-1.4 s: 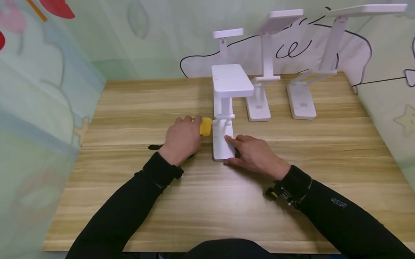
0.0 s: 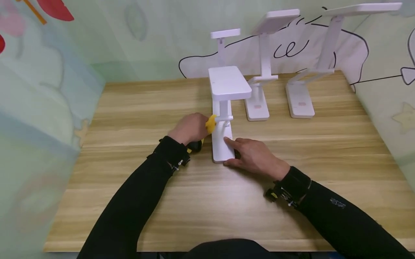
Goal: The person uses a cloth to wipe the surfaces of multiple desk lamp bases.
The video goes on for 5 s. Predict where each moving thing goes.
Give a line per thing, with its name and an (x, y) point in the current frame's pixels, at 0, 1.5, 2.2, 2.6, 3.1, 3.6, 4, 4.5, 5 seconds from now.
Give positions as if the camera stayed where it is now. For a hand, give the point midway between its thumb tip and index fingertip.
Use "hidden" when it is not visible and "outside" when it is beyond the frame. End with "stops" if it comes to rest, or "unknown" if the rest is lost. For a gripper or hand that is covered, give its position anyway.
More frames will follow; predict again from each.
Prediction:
yellow and black cloth: (209, 125) (203, 157) (207, 153) (211, 159) (219, 158) (212, 155) (207, 126) (209, 148) (208, 166)
left hand: (210, 131) (205, 153) (213, 155) (212, 161) (222, 156) (214, 149) (213, 128) (216, 149) (216, 167)

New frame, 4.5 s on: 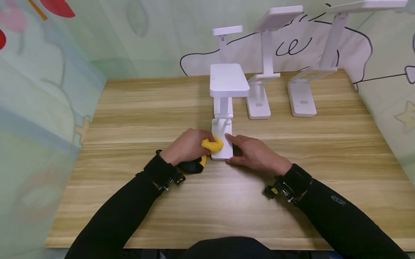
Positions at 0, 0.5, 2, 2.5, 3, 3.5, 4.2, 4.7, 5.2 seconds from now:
yellow and black cloth: (210, 146) (209, 164) (239, 144) (258, 135) (255, 135) (252, 136) (251, 137) (251, 137) (247, 142)
white folding desk lamp: (224, 114) (224, 114) (222, 113) (222, 113) (219, 113) (194, 106) (171, 84) (167, 75) (166, 74)
left hand: (217, 148) (216, 166) (237, 144) (237, 150) (233, 149) (211, 142) (190, 119) (187, 110) (186, 109)
right hand: (231, 148) (232, 146) (244, 141) (270, 136) (265, 138) (263, 141) (263, 142) (262, 142) (256, 147)

